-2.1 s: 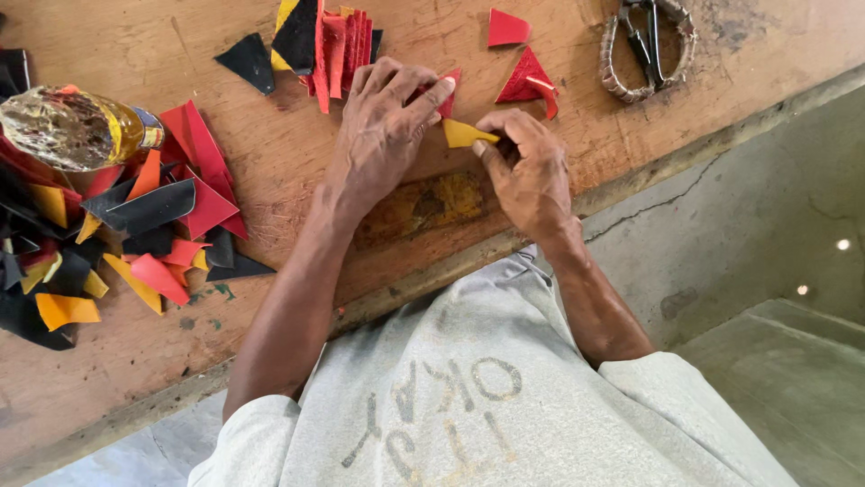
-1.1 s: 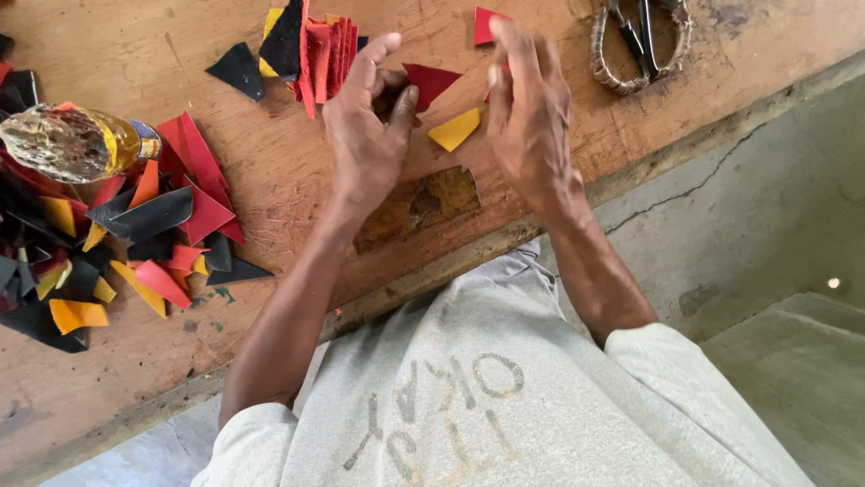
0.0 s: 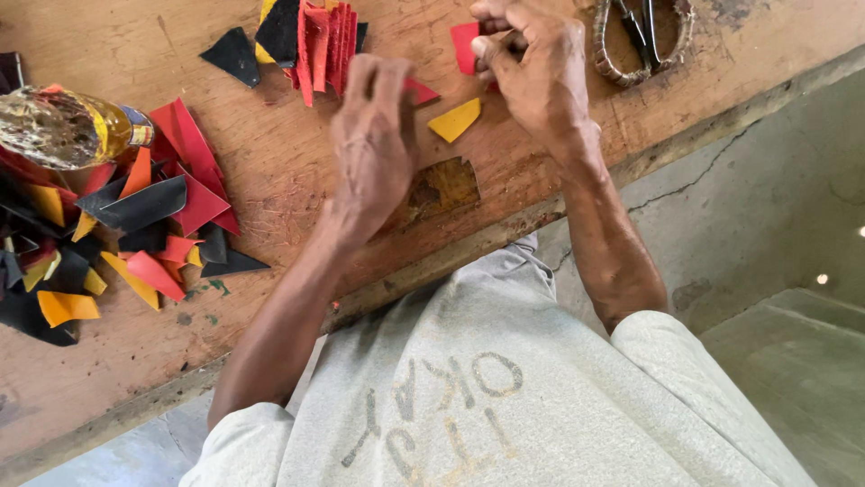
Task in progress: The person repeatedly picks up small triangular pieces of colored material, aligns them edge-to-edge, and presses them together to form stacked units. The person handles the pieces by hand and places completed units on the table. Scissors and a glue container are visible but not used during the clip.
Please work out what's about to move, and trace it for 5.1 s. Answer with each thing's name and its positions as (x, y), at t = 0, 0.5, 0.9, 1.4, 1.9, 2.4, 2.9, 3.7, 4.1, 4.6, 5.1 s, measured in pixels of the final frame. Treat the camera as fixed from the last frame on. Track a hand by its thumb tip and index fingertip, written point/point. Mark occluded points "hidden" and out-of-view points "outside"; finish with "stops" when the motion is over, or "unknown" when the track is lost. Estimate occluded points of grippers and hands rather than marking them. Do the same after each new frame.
short yellow leather piece: (456, 120) (453, 127) (466, 99) (440, 93) (451, 102) (434, 114) (432, 118) (433, 126) (429, 130) (430, 123) (426, 122)
dark red leather triangle: (419, 92) (413, 96) (415, 101) (404, 84) (407, 105) (401, 111) (404, 118) (407, 131) (407, 137) (408, 126) (406, 125)
left hand: (407, 98)/(411, 64) (415, 113)/(399, 70) (415, 109)/(413, 99) (406, 97)/(395, 70) (409, 105)/(406, 87) (410, 113)/(409, 84) (413, 109)/(414, 89) (410, 105)/(415, 95) (411, 109)/(414, 100) (409, 109)/(408, 82) (408, 106)/(399, 88)
right hand: (477, 40)/(477, 10) (464, 115)/(468, 104) (473, 102)/(470, 84) (459, 97)/(454, 83) (459, 103)/(464, 74) (442, 112)/(444, 87) (438, 112)/(440, 90) (429, 109)/(432, 96) (427, 110)/(430, 102) (429, 104)/(432, 94) (423, 102)/(427, 95)

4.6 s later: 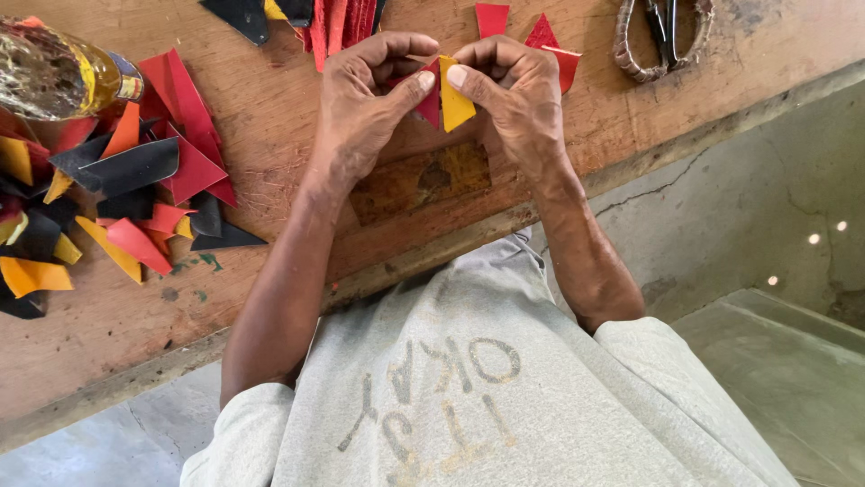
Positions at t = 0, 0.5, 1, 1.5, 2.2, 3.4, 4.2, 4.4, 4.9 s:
short yellow leather piece: (456, 96) (451, 95) (454, 55) (458, 59) (458, 59) (463, 52) (471, 50) (458, 63) (471, 74)
dark red leather triangle: (427, 97) (425, 96) (421, 54) (424, 56) (425, 56) (427, 49) (440, 39) (426, 51) (440, 62)
left hand: (431, 78)/(433, 47) (430, 74)/(421, 54) (425, 76)/(403, 17) (433, 77)/(418, 27) (434, 78)/(417, 21) (435, 76)/(409, 8) (444, 73)/(432, 33) (438, 67)/(429, 22) (453, 76)/(429, 14)
right hand: (453, 75)/(456, 64) (447, 72)/(451, 64) (455, 80)/(454, 79) (463, 80)/(455, 80) (464, 83)/(456, 83) (451, 80)/(456, 70) (464, 70)/(457, 68) (461, 71)/(456, 73) (464, 52)/(467, 49)

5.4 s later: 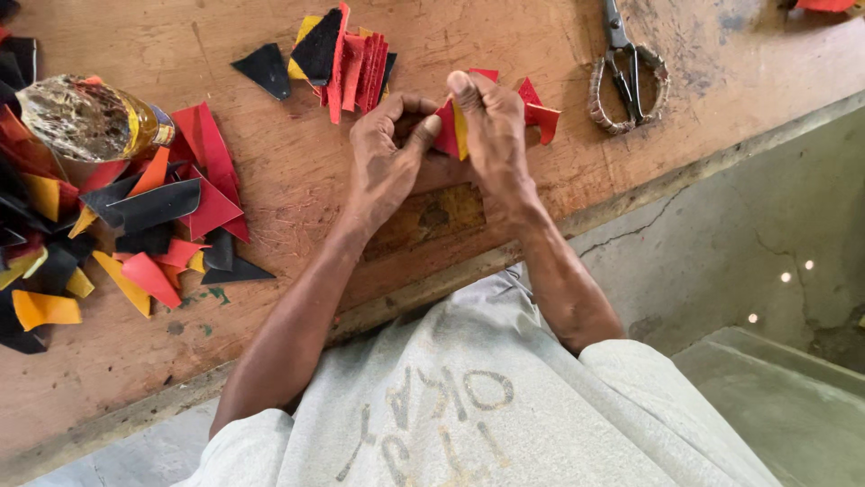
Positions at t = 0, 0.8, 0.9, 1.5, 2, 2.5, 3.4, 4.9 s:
dark red leather triangle: (446, 130) (444, 126) (440, 124) (438, 130) (427, 147) (435, 160) (429, 136) hidden
left hand: (436, 120)/(435, 110) (435, 117)/(432, 115) (431, 112)/(430, 110) (426, 109)/(431, 110) (431, 106)/(422, 117) (427, 117)/(413, 79) (435, 121)/(417, 70) (435, 111)/(426, 60)
right hand: (454, 80)/(459, 111) (448, 78)/(456, 113) (455, 83)/(452, 109) (450, 114)/(449, 131) (434, 164)/(436, 150) (439, 171)/(442, 161) (443, 165)/(444, 150) outside

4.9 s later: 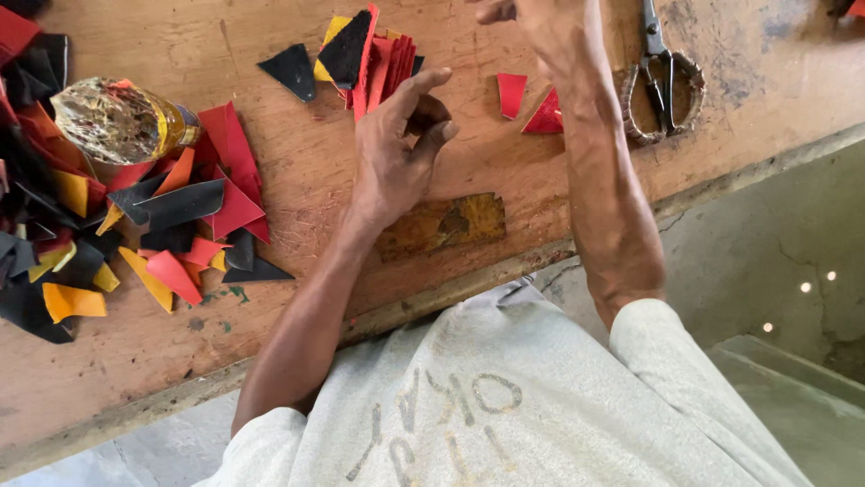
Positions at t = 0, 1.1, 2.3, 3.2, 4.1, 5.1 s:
large red leather triangle: (545, 116) (545, 116) (545, 116) (545, 116) (545, 116) (537, 144)
black leather piece: (418, 64) (418, 64) (412, 61) (455, 49) (480, 139) (495, 144)
long yellow leather strip: hidden hidden (413, 75) (473, 60) (457, 155) (495, 156)
stack of red, black and yellow leather pieces: (368, 60) (368, 60) (382, 62) (382, 50) (385, 67) (385, 67)
left hand: (453, 124)/(445, 73) (469, 162)/(445, 74) (398, 87)/(359, 23) (381, 87)/(412, 37) (436, 143)/(457, 82) (500, 173)/(508, 136)
right hand: outside (466, 167)/(469, 151) (407, 89)/(417, 30) (469, 62)/(472, 41) (487, 165)/(478, 150) (538, 139)/(541, 138)

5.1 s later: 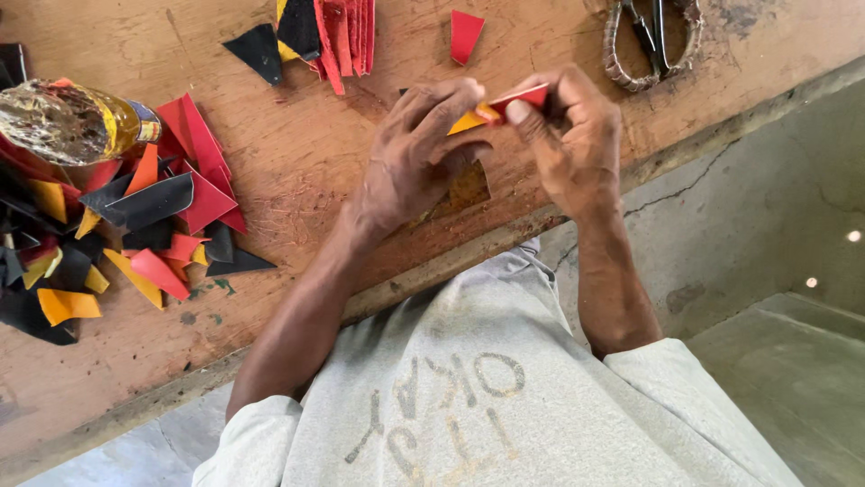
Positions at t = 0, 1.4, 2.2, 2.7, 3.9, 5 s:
large red leather triangle: (514, 103) (505, 33) stops
broad red leather quadrilateral: hidden hidden (369, 25) (402, 22) (436, 100) (402, 79)
left hand: (477, 139)/(479, 97) (365, 65)/(337, 27) (353, 55)/outside (352, 44)/outside (416, 93)/(408, 72) (390, 91)/(405, 101)
right hand: (517, 97)/(523, 95) (546, 88)/(542, 71) (367, 48)/(369, 28) (422, 11)/outside (522, 55)/(516, 45) (480, 118)/(473, 101)

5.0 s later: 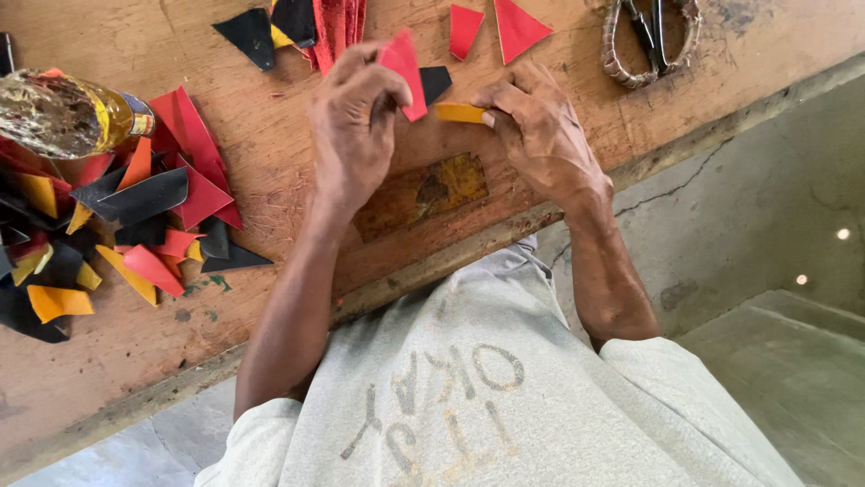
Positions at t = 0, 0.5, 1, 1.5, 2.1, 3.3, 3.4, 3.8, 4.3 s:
long yellow leather strip: (466, 114) (477, 87) (447, 77) (441, 79) (477, 82) (459, 77) (458, 78) (447, 85) (441, 96)
broad red leather quadrilateral: (404, 73) (401, 66) (415, 80) (414, 82) (408, 85) (417, 83) (419, 77) (413, 98) (412, 98)
left hand: (391, 85)/(408, 96) (400, 83)/(371, 14) (415, 92)/(404, 41) (415, 93)/(402, 39) (418, 94)/(406, 42) (400, 82)/(381, 67) (403, 81)/(374, 62) (419, 95)/(411, 48) (414, 89)/(411, 58)
right hand: (483, 113)/(476, 96) (484, 91)/(486, 89) (454, 97)/(453, 76) (449, 96)/(448, 80) (488, 80)/(482, 72) (463, 68)/(473, 31) (462, 73)/(471, 37) (450, 81)/(458, 43) (444, 89)/(451, 52)

